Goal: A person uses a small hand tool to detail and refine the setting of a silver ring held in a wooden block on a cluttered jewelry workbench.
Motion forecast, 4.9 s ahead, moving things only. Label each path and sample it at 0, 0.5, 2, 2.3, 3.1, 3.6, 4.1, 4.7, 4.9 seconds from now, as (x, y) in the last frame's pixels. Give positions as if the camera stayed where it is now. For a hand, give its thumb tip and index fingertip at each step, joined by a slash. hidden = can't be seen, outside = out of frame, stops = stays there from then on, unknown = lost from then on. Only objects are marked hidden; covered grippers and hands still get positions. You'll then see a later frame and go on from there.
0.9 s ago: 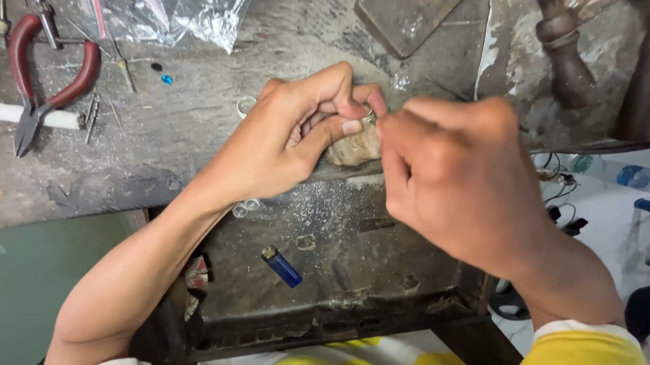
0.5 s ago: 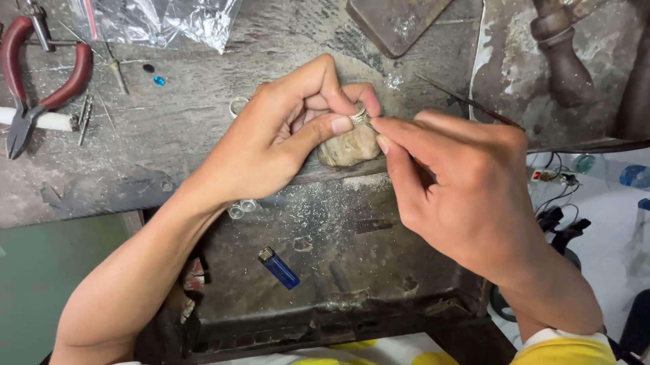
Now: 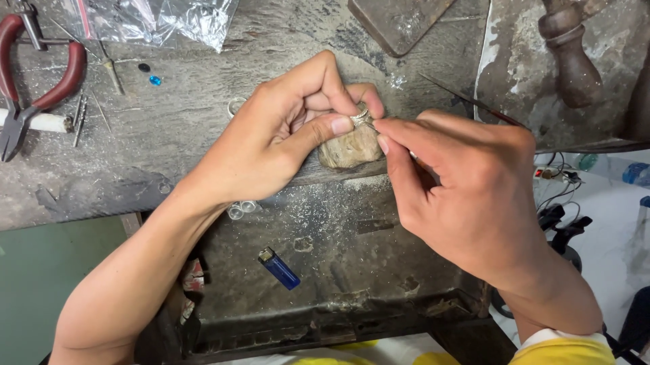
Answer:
left hand: (351, 116)/(341, 122) (349, 117)/(339, 121) (345, 122)/(325, 126) (348, 121)/(327, 128) (339, 121)/(328, 127) (348, 118)/(330, 122) (349, 120)/(332, 124) (345, 120)/(323, 125) (347, 121)/(324, 125)
right hand: (386, 127)/(374, 128) (385, 128)/(371, 127) (387, 131)/(379, 142) (382, 128)/(383, 147) (393, 126)/(377, 125) (386, 125)/(371, 123) (384, 126)/(370, 124) (379, 127)/(376, 132) (376, 126)/(370, 125)

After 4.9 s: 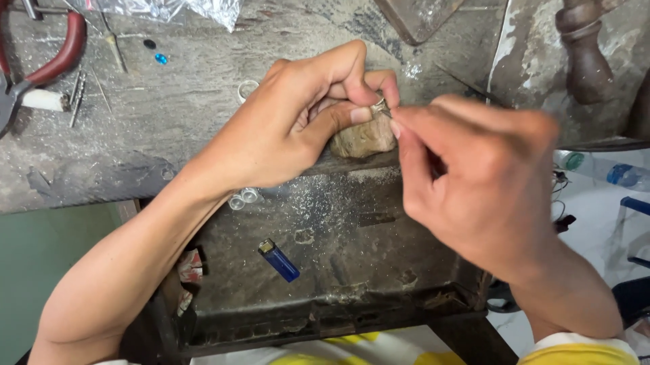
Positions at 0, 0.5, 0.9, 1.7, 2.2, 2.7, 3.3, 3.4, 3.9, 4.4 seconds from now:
small graver with wooden handle: (431, 154) (438, 152) (438, 156) (431, 156) (431, 144) (430, 157) (437, 132) (430, 158) (433, 157) (456, 138)
right hand: (396, 116)/(389, 114) (406, 114)/(396, 121) (405, 110)/(393, 117) (402, 114)/(394, 124) (403, 112)/(402, 129) (403, 112)/(399, 138) (408, 108)/(403, 128) (396, 116)/(395, 130) (404, 112)/(401, 146) (415, 110)/(418, 91)

